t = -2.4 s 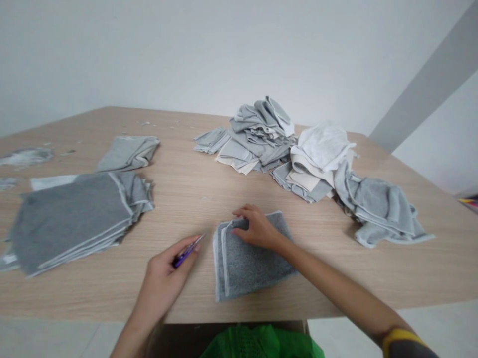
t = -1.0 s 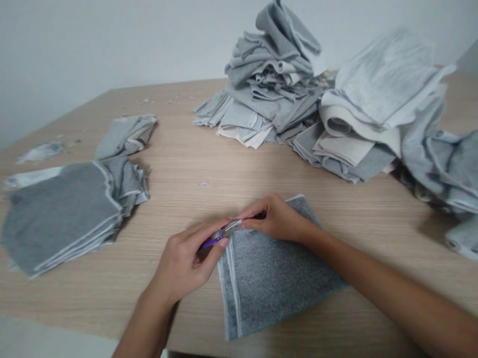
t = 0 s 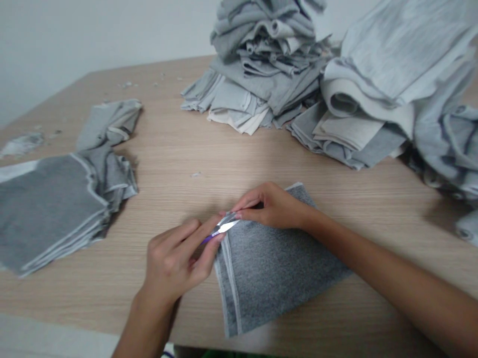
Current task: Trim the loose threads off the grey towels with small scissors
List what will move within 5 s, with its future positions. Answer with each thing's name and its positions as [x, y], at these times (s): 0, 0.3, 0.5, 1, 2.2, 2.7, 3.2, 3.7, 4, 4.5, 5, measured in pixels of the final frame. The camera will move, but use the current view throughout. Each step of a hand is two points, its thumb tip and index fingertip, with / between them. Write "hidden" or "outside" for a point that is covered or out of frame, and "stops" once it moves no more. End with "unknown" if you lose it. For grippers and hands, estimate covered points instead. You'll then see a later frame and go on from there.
right hand: [234, 219]/[229, 221] [236, 218]/[228, 220] [237, 217]/[229, 219] [238, 215]/[234, 221] [241, 215]/[236, 218] stops

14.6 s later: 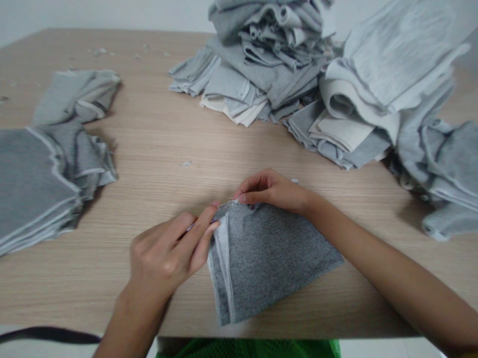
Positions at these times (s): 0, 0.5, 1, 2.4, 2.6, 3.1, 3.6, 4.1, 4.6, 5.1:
small purple-handled thread scissors: [214, 219] [214, 218] [214, 218] [216, 218] [217, 218] [214, 222] [204, 226] [165, 174] [215, 235] [214, 222]
left hand: [210, 225]/[214, 208] [210, 226]/[216, 209] [208, 228]/[216, 210] [211, 226]/[217, 210] [211, 226]/[217, 210] [209, 228]/[216, 213] [205, 231]/[211, 214] [173, 179]/[170, 166] [211, 238]/[218, 215] [211, 229]/[220, 212]

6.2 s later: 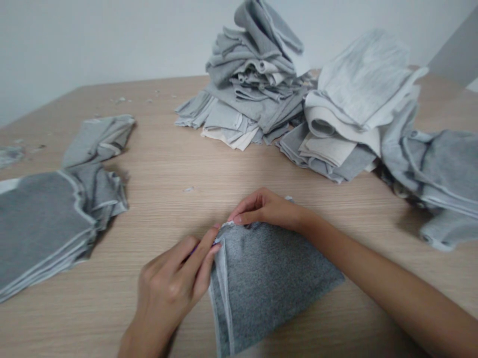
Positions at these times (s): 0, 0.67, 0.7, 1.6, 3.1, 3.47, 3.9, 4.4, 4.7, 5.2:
small purple-handled thread scissors: [215, 242] [216, 242] [216, 242] [214, 242] [216, 241] [198, 242] [175, 211] [215, 247] [214, 246] [215, 242]
left hand: [210, 251]/[218, 232] [212, 251]/[219, 232] [212, 251]/[219, 232] [211, 251]/[217, 232] [211, 252]/[219, 233] [198, 250]/[205, 232] [185, 216]/[183, 201] [214, 256]/[220, 234] stops

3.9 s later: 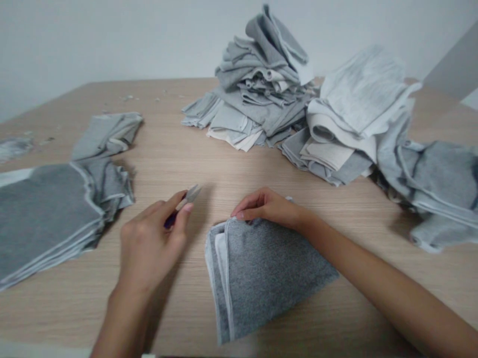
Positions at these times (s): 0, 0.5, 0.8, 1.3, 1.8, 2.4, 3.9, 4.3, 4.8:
small purple-handled thread scissors: [181, 205] [218, 240] [217, 239] [218, 236] [219, 237] [219, 236] [196, 246] [210, 246] [215, 238]
left hand: [191, 210]/[189, 196] [217, 248]/[223, 228] [217, 247]/[222, 228] [218, 247]/[223, 228] [217, 246]/[222, 227] [216, 244]/[223, 226] [205, 249]/[207, 229] [212, 255]/[215, 233] [215, 247]/[218, 229]

